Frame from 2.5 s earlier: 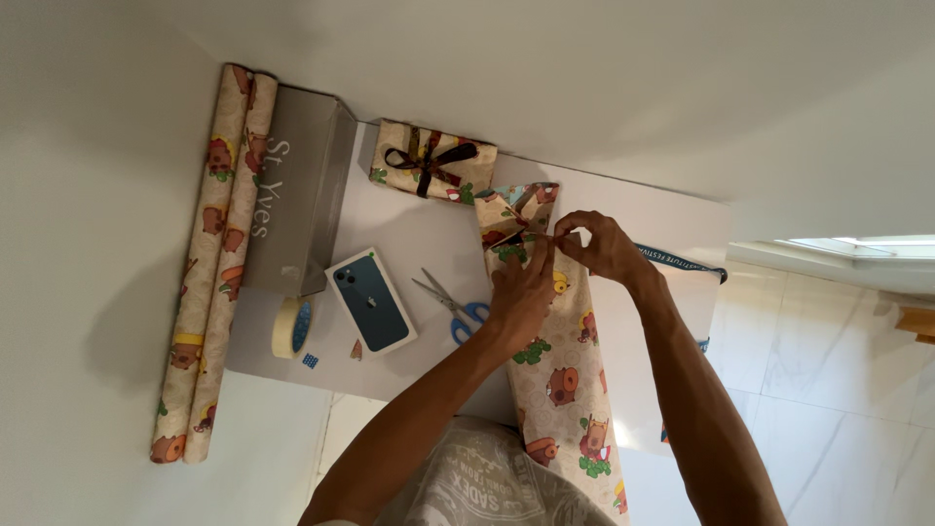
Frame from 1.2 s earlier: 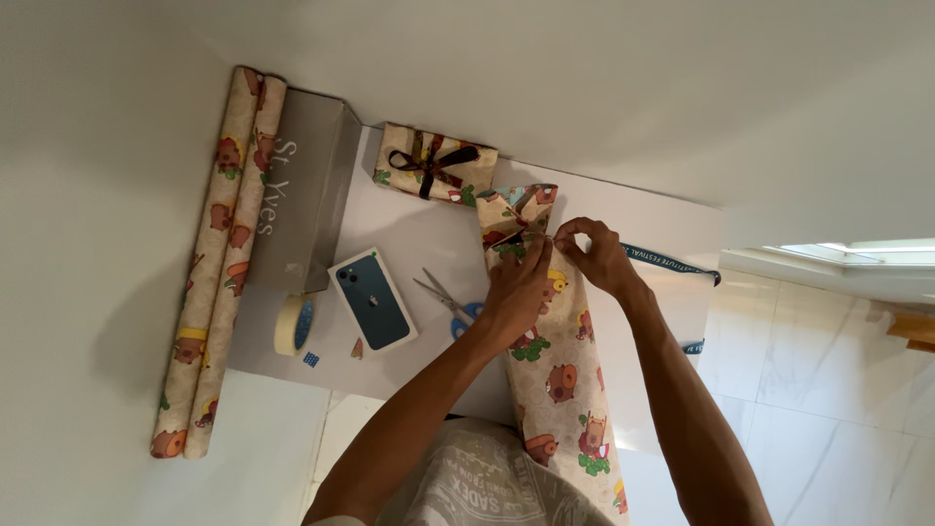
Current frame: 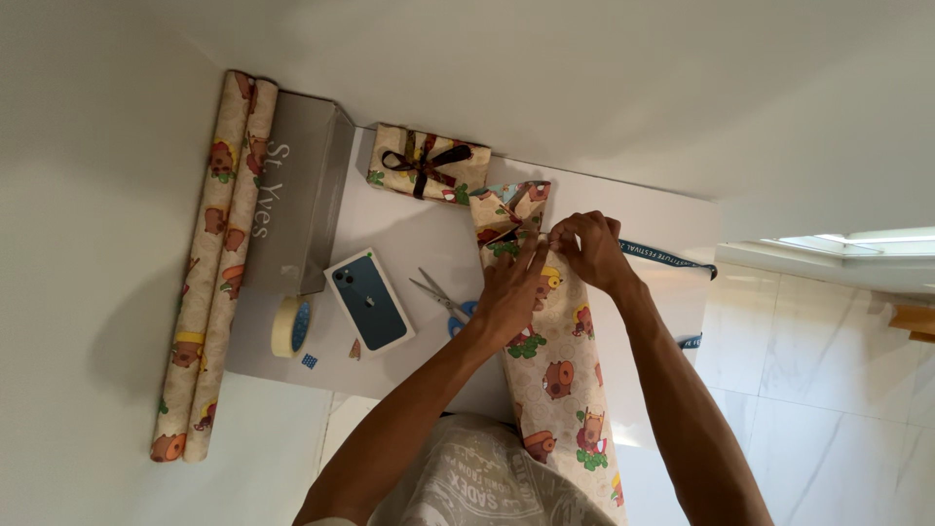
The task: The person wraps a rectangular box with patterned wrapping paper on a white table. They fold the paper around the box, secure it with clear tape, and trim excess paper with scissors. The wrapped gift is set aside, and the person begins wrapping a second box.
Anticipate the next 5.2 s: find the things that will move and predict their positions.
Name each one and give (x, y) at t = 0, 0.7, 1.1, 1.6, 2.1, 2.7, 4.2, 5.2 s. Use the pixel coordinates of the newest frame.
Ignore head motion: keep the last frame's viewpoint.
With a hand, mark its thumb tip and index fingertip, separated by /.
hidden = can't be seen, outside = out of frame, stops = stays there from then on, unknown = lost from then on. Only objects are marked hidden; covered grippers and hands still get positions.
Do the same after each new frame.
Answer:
loose curled sheet of patterned wrapping paper: (557, 373) (558, 371) (563, 367) (597, 418) (577, 520) (465, 516) (400, 213) (407, 216)
blue-handled scissors: (449, 302) (449, 302) (449, 302) (449, 302) (449, 302) (449, 302) (449, 302) (488, 210)
left hand: (531, 305)/(543, 243) (543, 306)/(542, 250) (550, 295)/(539, 253) (593, 359)/(561, 293) (592, 525)/(593, 478) (454, 488)/(453, 488) (432, 356)/(426, 336) (405, 356)/(422, 329)
right hand: (560, 249)/(557, 244) (564, 252)/(565, 225) (568, 230)/(565, 219) (628, 305)/(623, 298) (614, 454)/(602, 453) (454, 515)/(442, 504) (458, 257)/(448, 221) (506, 238)/(491, 215)

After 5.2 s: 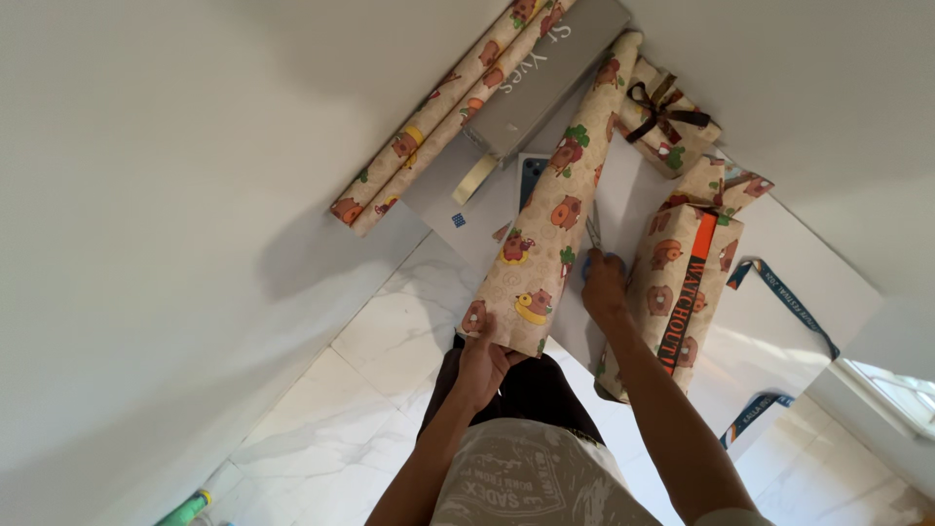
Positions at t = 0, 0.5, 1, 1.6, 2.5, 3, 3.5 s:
loose curled sheet of patterned wrapping paper: (558, 205) (552, 196) (549, 184) (556, 202) stops
blue-handled scissors: (595, 245) (589, 253) (560, 342) (513, 391) (513, 361) stops
left hand: (488, 316)/(504, 305) (477, 299)/(508, 289) (494, 292)/(517, 285) (498, 300)/(526, 292) (494, 304)/(526, 314) (494, 303)/(528, 319) (497, 304)/(531, 325)
right hand: (591, 279)/(590, 253) (581, 276)/(604, 262) (560, 368)/(556, 345) (514, 400)/(502, 388) (505, 372)/(507, 353) stops

